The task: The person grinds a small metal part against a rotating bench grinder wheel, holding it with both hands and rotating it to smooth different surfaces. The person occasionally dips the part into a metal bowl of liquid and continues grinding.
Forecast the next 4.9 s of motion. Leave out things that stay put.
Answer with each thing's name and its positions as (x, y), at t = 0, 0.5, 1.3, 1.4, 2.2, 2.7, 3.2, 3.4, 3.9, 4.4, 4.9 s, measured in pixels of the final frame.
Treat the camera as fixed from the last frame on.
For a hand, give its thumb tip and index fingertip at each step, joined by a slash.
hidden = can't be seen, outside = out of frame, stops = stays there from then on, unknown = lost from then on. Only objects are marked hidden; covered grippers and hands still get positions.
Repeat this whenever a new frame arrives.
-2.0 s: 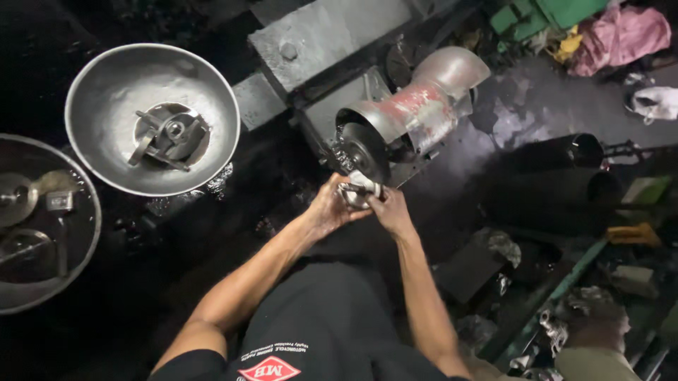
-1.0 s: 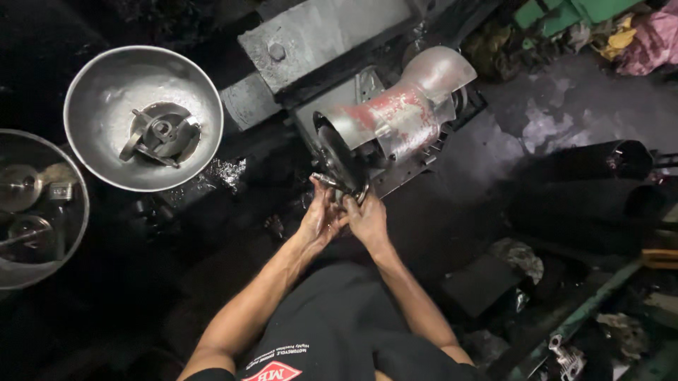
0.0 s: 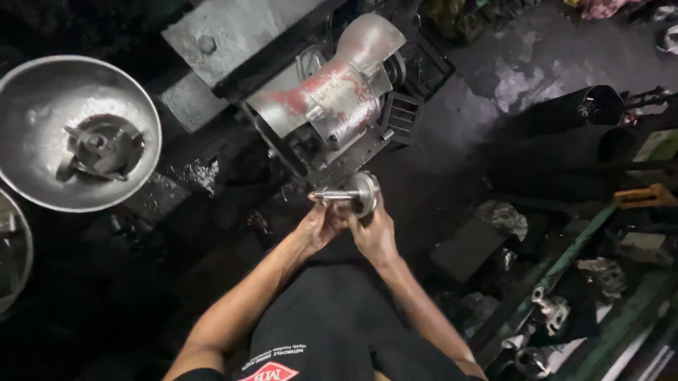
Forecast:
steel crankshaft half with round web: (354, 196) (326, 200) (302, 180) (305, 179) (363, 201) (306, 184) (320, 184) (328, 187) (330, 200) (306, 181) (332, 189)
left hand: (313, 194)/(350, 190) (290, 210)/(324, 192) (256, 182)/(301, 170) (260, 179)/(304, 169) (318, 198)/(360, 186) (260, 183)/(308, 182) (276, 176)/(319, 183) (287, 180)/(331, 187) (282, 196)/(331, 192) (266, 176)/(309, 178) (296, 181)/(330, 188)
right hand: (348, 211)/(372, 177) (328, 214)/(328, 191) (310, 187)/(307, 176) (311, 186)/(312, 168) (359, 217)/(379, 186) (308, 193)/(311, 185) (317, 192)/(323, 176) (326, 196)/(334, 177) (321, 215)/(342, 178) (308, 191)/(318, 162) (330, 200)/(346, 181)

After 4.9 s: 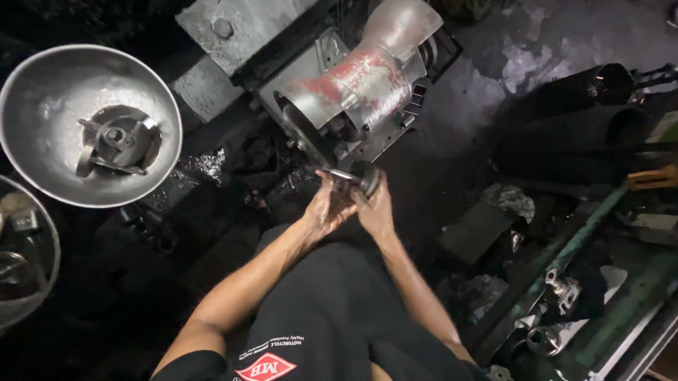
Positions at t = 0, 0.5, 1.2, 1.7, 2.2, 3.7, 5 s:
steel crankshaft half with round web: (357, 178) (341, 180) (344, 174) (360, 190) (324, 168) (340, 171) (346, 177)
left hand: (321, 172)/(353, 178) (302, 178)/(337, 173) (304, 168)/(344, 167) (315, 188)/(352, 185) (283, 162)/(328, 157) (297, 162)/(341, 166) (307, 164)/(350, 168)
right hand: (355, 189)/(370, 170) (341, 191)/(346, 169) (342, 183)/(352, 160) (356, 207)/(379, 175) (326, 178)/(334, 150) (337, 179)/(344, 156) (345, 189)/(348, 167)

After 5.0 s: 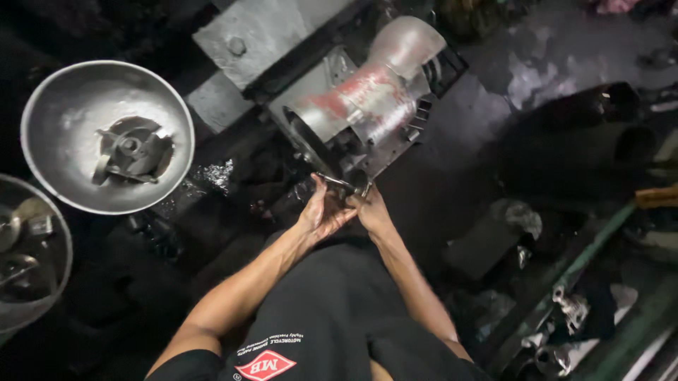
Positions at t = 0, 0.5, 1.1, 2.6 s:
steel crankshaft half with round web: (352, 188) (364, 207) (350, 185) (385, 201)
left hand: (314, 175)/(356, 179) (326, 196)/(365, 191) (313, 175)/(347, 180) (345, 199)/(366, 201)
right hand: (351, 200)/(354, 178) (357, 217)/(371, 190) (348, 197)/(350, 180) (375, 219)/(404, 194)

